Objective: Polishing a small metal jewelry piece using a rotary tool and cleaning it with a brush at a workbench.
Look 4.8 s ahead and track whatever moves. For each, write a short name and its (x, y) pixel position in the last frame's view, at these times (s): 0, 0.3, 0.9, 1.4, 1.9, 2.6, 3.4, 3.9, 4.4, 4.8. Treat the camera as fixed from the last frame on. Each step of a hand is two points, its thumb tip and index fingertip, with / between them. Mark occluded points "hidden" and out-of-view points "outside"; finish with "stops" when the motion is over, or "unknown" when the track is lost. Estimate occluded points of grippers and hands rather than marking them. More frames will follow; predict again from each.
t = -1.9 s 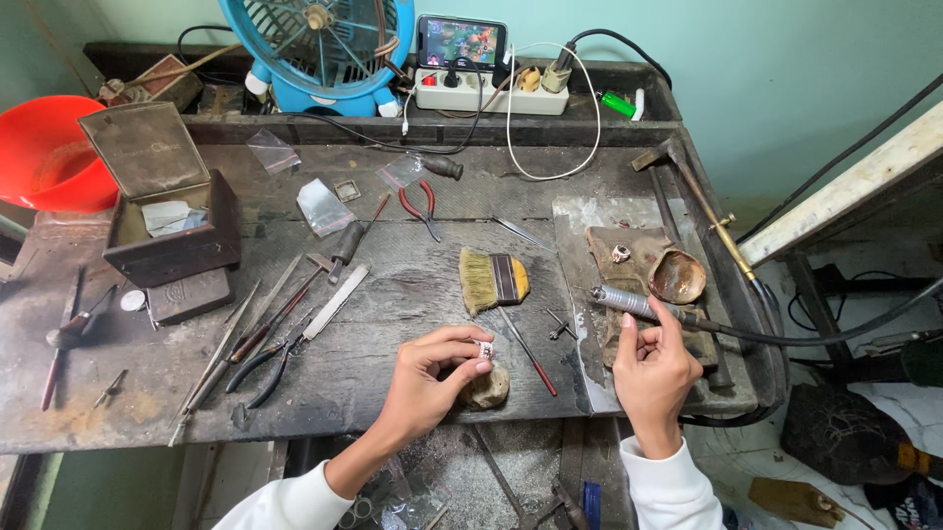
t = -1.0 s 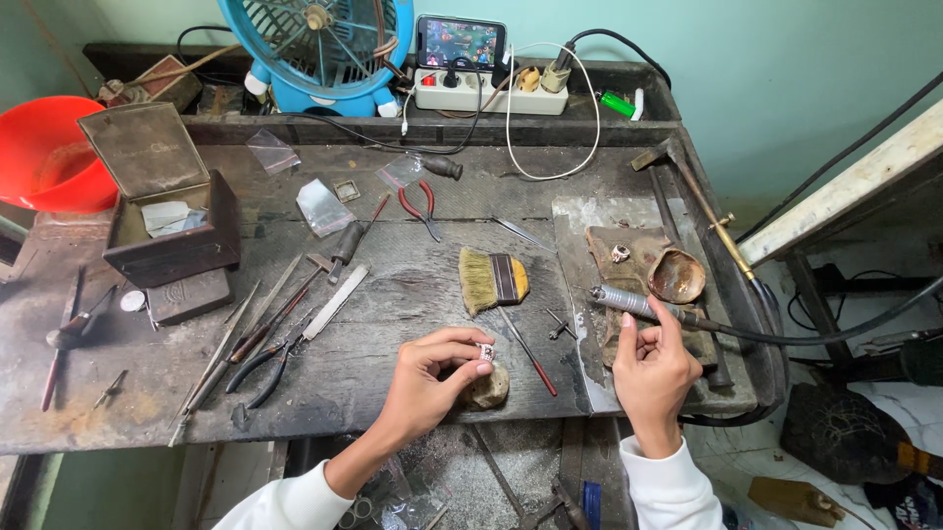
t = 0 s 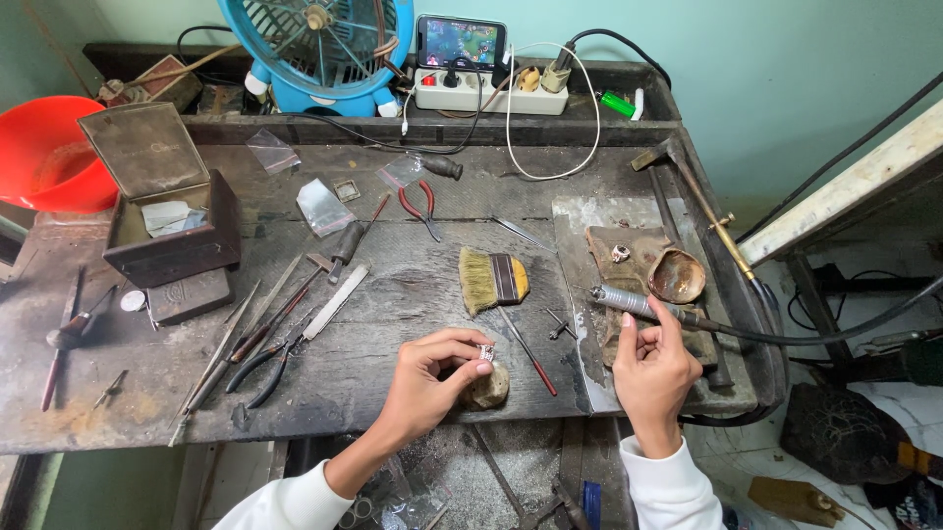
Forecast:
small silver jewelry piece: (486, 352) (486, 353) (485, 350) (485, 348) (485, 350) (482, 347) (445, 311) hidden hidden hidden
rotary tool handpiece with flexible shaft: (628, 302) (628, 302) (628, 302) (627, 301) (645, 357) (619, 349) (592, 350) (609, 352) (636, 359) (643, 364)
thin metal file with red handle: (529, 353) (529, 353) (529, 353) (529, 353) (529, 353) (529, 353) (529, 353) (529, 353) (538, 356) (543, 329)
left hand: (490, 364)/(487, 368) (489, 366)/(487, 367) (488, 362)/(488, 363) (487, 362)/(489, 357) (491, 364)/(488, 358) (489, 360)/(484, 336) (470, 314)/(473, 300) (529, 333)/(515, 328) (526, 337)/(523, 330) (526, 311)/(521, 309)
right hand: (629, 318)/(651, 300) (629, 318)/(650, 300) (630, 318)/(653, 299) (633, 306)/(646, 295) (648, 340)/(670, 343) (611, 337)/(631, 340) (594, 341)/(605, 334) (608, 340)/(626, 339) (642, 346)/(652, 344) (649, 350)/(660, 348)

